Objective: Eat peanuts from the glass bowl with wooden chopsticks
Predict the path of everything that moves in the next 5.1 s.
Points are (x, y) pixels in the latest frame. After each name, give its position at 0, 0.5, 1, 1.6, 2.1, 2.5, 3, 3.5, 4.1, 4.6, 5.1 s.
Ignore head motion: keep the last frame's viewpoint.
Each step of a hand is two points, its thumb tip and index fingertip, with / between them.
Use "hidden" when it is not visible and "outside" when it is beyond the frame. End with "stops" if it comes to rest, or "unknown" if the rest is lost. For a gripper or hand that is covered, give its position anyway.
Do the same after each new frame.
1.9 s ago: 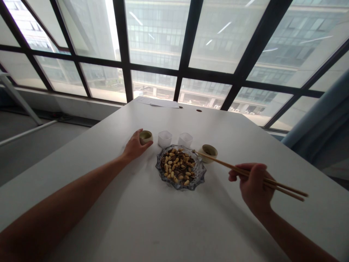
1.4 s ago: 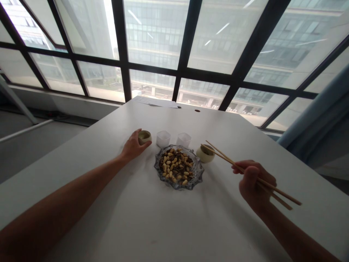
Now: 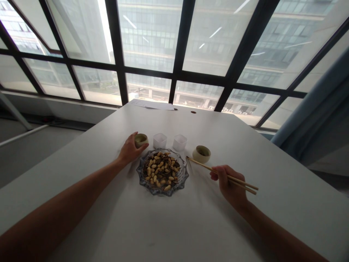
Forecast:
pair of wooden chopsticks: (222, 175) (242, 167) (246, 168) (233, 172) (235, 169) (222, 167) (221, 162) (221, 168) (216, 169) (213, 170) (235, 169)
green ceramic cup: (141, 140) (140, 141) (138, 143) (138, 143) (138, 143) (138, 143) (138, 143) (163, 146) hidden hidden hidden
translucent plastic cup: (160, 141) (160, 141) (160, 141) (160, 141) (160, 141) (160, 141) (160, 141) (171, 142) stops
glass bowl of peanuts: (162, 172) (165, 171) (179, 174) (180, 171) (186, 169) stops
left hand: (147, 143)/(138, 132) (150, 149)/(154, 143) (159, 157)/(164, 157) (162, 163)/(162, 161) (154, 148)/(154, 140) (156, 151)/(157, 139) (159, 155)/(165, 142) (170, 149)/(169, 144) (163, 147)/(163, 137) (165, 146)/(165, 144) (164, 146)/(166, 141)
right hand: (217, 166)/(212, 174) (246, 156)/(233, 162) (253, 157)/(234, 164) (237, 165)/(224, 170) (240, 164)/(227, 167) (225, 165)/(216, 165) (226, 162)/(216, 161) (225, 165)/(216, 166) (214, 166)/(209, 167) (211, 169)/(207, 167) (243, 160)/(225, 166)

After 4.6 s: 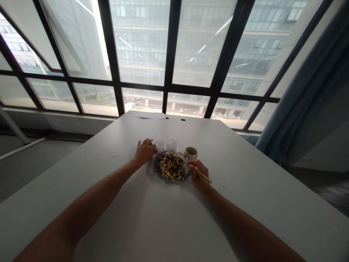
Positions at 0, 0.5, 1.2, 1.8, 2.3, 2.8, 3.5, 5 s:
pair of wooden chopsticks: (192, 167) (205, 163) (200, 171) (202, 177) (203, 174) stops
left hand: (156, 150)/(156, 149) (154, 150)/(156, 146) (149, 152)/(143, 142) (149, 153)/(142, 142) (149, 153)/(143, 143) (149, 153)/(143, 142) (150, 153)/(143, 142) (151, 154)/(145, 145)
right hand: (190, 165)/(188, 165) (208, 155)/(199, 162) (197, 165)/(194, 173) (195, 170)/(195, 181) (195, 167)/(196, 179) (196, 164)/(195, 173) (195, 166)/(194, 176) (196, 168)/(193, 171)

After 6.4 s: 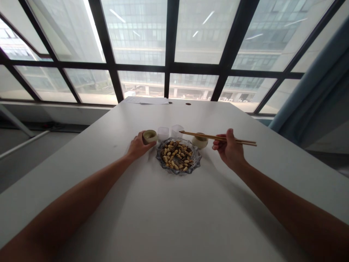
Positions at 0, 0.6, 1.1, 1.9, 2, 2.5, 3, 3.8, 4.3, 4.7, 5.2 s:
pair of wooden chopsticks: (218, 138) (218, 138) (212, 152) (210, 146) (211, 146) (211, 147) (208, 147) (212, 146) (211, 143) (204, 146) (198, 153)
right hand: (231, 125)/(219, 136) (231, 128)/(217, 138) (212, 152)/(204, 151) (220, 138)/(207, 144) (220, 138)/(207, 145) (220, 138)/(207, 145) (207, 144)/(200, 145) (210, 130)/(204, 147) (209, 128)/(204, 144) (193, 141)/(197, 149) (189, 150)/(192, 156)

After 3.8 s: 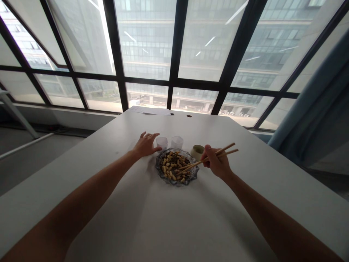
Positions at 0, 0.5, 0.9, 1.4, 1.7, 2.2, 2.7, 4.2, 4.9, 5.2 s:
pair of wooden chopsticks: (208, 159) (207, 156) (201, 159) (195, 166) (196, 168) (196, 165) (198, 160) (205, 149) (208, 159) (209, 156)
left hand: (161, 148)/(159, 135) (152, 149)/(145, 136) (152, 149)/(144, 137) (152, 149)/(145, 137) (152, 149)/(145, 137) (153, 149)/(145, 137) (153, 149)/(145, 137) (151, 148)/(143, 138) (162, 146)/(162, 133) (164, 145)/(170, 131)
right hand: (206, 144)/(201, 160) (206, 143)/(202, 157) (191, 154)/(194, 161) (186, 162)/(189, 168) (186, 164)/(189, 170) (188, 160)/(190, 168) (192, 153)/(191, 162) (208, 139)/(205, 148) (203, 150)/(200, 157) (204, 150)/(201, 153)

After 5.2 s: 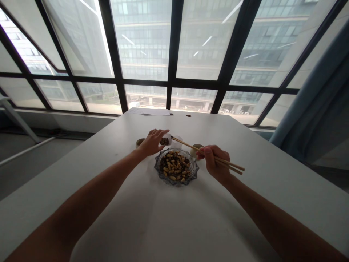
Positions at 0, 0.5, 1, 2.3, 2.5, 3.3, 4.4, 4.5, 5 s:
pair of wooden chopsticks: (208, 154) (197, 157) (201, 156) (205, 155) (199, 157) (209, 154) (207, 153) (205, 155) (201, 161)
left hand: (164, 145)/(169, 131) (166, 146)/(169, 131) (162, 147)/(159, 135) (149, 147)/(141, 138) stops
right hand: (202, 149)/(200, 152) (191, 155)/(189, 157) (199, 146)/(196, 157) (197, 147)/(197, 158) (193, 150)/(196, 161) (207, 139)/(204, 155) (207, 140)/(204, 153) (202, 144)/(201, 156) (210, 147)/(204, 157)

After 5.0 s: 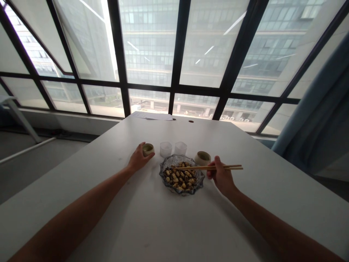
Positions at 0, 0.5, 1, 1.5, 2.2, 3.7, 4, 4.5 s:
pair of wooden chopsticks: (206, 168) (213, 172) (219, 174) (212, 189) (205, 185) (217, 173) stops
left hand: (153, 152)/(145, 142) (153, 152)/(145, 142) (153, 152)/(145, 141) (153, 152)/(145, 142) (153, 152)/(146, 142) (156, 157)/(153, 143) (157, 157)/(151, 143) (155, 153)/(146, 144)
right hand: (216, 154)/(209, 164) (223, 164)/(214, 172) (226, 166)/(214, 173) (204, 184)/(203, 188) (197, 183)/(195, 184) (223, 163)/(215, 172) stops

